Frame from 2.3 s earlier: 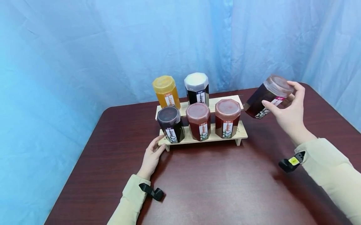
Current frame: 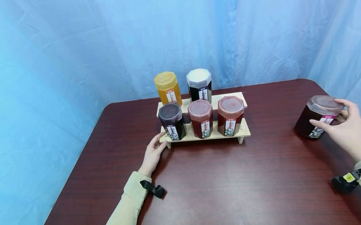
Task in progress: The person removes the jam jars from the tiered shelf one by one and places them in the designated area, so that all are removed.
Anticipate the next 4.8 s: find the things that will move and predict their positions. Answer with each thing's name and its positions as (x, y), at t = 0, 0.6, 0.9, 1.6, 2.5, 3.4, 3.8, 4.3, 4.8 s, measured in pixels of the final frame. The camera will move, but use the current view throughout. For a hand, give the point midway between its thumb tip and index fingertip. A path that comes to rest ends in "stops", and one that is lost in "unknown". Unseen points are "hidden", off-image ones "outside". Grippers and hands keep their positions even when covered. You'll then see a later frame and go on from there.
dark red jam jar with pink label: (318, 117) (320, 115) (323, 114) (326, 110) (329, 109) stops
right hand: (325, 109) (327, 109) (328, 107) (333, 105) (337, 101) (339, 108) (323, 113) (303, 116) (280, 112)

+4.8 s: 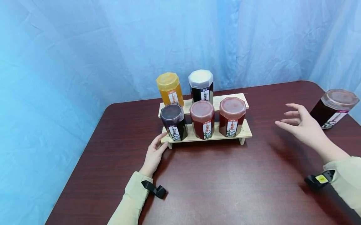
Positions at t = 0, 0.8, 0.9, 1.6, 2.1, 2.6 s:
right hand: (282, 113) (266, 101) (263, 97) (250, 87) (239, 76) (223, 71)

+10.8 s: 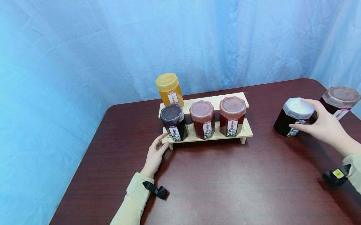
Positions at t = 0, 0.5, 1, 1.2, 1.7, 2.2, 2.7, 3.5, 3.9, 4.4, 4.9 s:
black jam jar with white lid: (294, 117) (293, 116) (296, 115) (298, 113) (300, 111) stops
right hand: (298, 113) (297, 114) (302, 109) (304, 108) (307, 105) (307, 104) (307, 105) (307, 102) (309, 104) stops

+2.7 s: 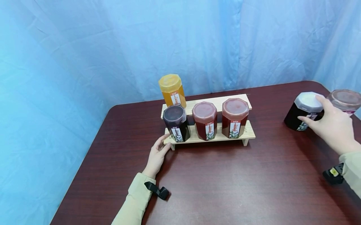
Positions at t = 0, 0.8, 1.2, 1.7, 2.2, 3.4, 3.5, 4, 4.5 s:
right hand: (311, 107) (311, 105) (313, 106) (314, 107) (314, 107) (303, 118) (300, 119) (283, 123) (276, 121)

